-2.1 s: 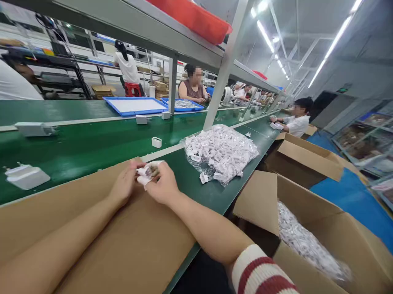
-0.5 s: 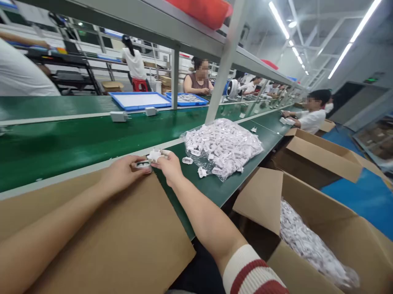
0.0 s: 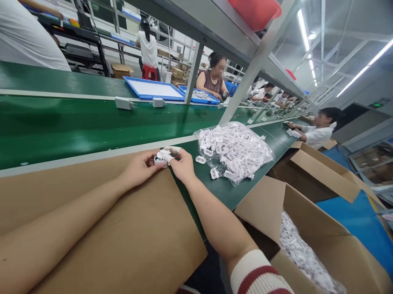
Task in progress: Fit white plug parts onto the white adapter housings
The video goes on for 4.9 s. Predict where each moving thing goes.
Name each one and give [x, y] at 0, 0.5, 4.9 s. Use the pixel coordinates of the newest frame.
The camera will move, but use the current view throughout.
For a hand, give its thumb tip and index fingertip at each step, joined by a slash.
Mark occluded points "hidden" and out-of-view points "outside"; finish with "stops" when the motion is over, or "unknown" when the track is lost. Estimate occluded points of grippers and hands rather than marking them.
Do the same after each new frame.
left hand: [166, 165]/[164, 157] [166, 165]/[164, 155] [166, 149]/[162, 146]

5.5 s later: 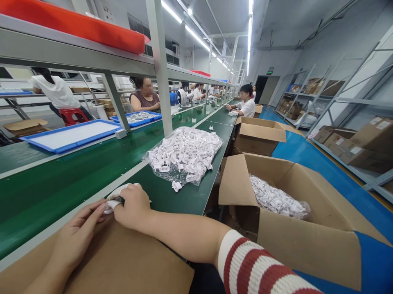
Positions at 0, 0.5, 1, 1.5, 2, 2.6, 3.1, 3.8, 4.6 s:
white two-pin plug part: [111, 205] [105, 203] [99, 201] [100, 203] [101, 201] [105, 202] [106, 201] [106, 202] [108, 228]
left hand: [107, 206]/[106, 202] [110, 208]/[107, 203] [105, 206]/[100, 204] [96, 205]/[98, 204] [101, 208]/[95, 204] [101, 208]/[100, 205] [103, 208]/[101, 206] [105, 207]/[101, 206] [99, 199]/[93, 199]
right hand: [115, 204]/[115, 201] [115, 204]/[106, 199] [105, 211]/[98, 199] [111, 210]/[102, 201] [114, 208]/[104, 198] [111, 201]/[106, 194] [112, 201]/[108, 191] [110, 202]/[109, 189] [109, 235]/[103, 227]

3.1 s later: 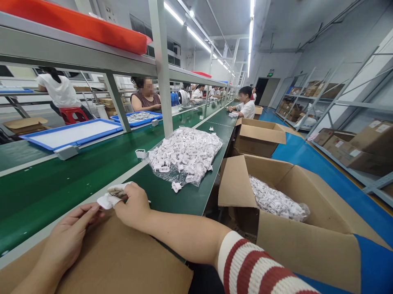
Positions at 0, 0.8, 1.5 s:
white two-pin plug part: [105, 201] [105, 201] [107, 228]
left hand: [102, 208]/[100, 205] [104, 207]/[101, 206] [99, 198]/[92, 198]
right hand: [111, 201]/[108, 190] [109, 201]/[108, 189] [108, 235]/[102, 227]

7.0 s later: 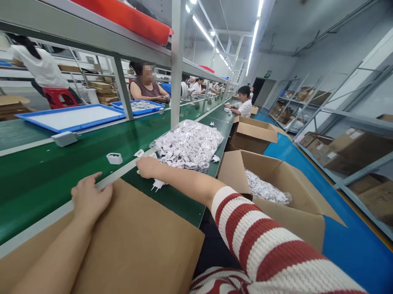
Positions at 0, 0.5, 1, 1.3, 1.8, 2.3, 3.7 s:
white adapter housing: [114, 158] [114, 158] [114, 158] [79, 182] [90, 194] [115, 210] [108, 216]
white two-pin plug part: [139, 153] [115, 163] [78, 212] [110, 209] [126, 191] [119, 189] [108, 212]
left hand: [112, 182]/[104, 174] [103, 187]/[99, 176] [92, 192]/[75, 181] [81, 190]/[60, 182] [102, 193]/[88, 192] [125, 212]/[120, 206] [126, 211]/[122, 205]
right hand: [137, 171]/[138, 168] [126, 167]/[125, 161] [105, 204]/[107, 203] [114, 205]/[106, 208] [118, 192]/[118, 189] [126, 186]/[123, 179] [130, 203]/[113, 206]

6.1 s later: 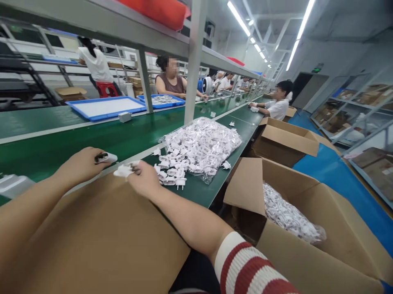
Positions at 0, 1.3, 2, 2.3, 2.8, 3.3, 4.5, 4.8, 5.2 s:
white adapter housing: [107, 158] [85, 213] [83, 213] [93, 212] outside [66, 216] [86, 205] [101, 197] [63, 195]
white two-pin plug part: hidden [18, 235] [44, 225] [70, 218] hidden [11, 221] [75, 204] [97, 194] [53, 191]
left hand: [115, 161]/[109, 161] [118, 204]/[119, 198] [117, 204]/[119, 195] [118, 203]/[113, 210] [92, 205]/[93, 193] unknown

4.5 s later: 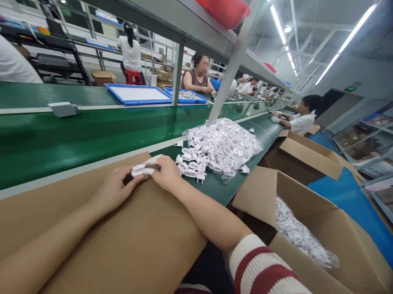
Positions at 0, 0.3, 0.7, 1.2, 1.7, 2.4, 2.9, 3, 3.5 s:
white adapter housing: [139, 172] [149, 169] [125, 160] [84, 144] [84, 144] hidden hidden hidden hidden
white two-pin plug part: [139, 168] [151, 164] [124, 154] [78, 135] [78, 135] hidden hidden hidden hidden
white two-pin plug part: hidden hidden hidden [160, 161] [156, 159] [149, 165] [151, 166] [151, 166] [145, 158]
right hand: [148, 171]/[145, 167] [152, 161]/[156, 153] [170, 163]/[172, 156] [162, 162]/[160, 156] [163, 162]/[151, 154] [154, 166]/[143, 156] [153, 167]/[148, 163] [153, 167]/[148, 163] [146, 165]/[149, 152]

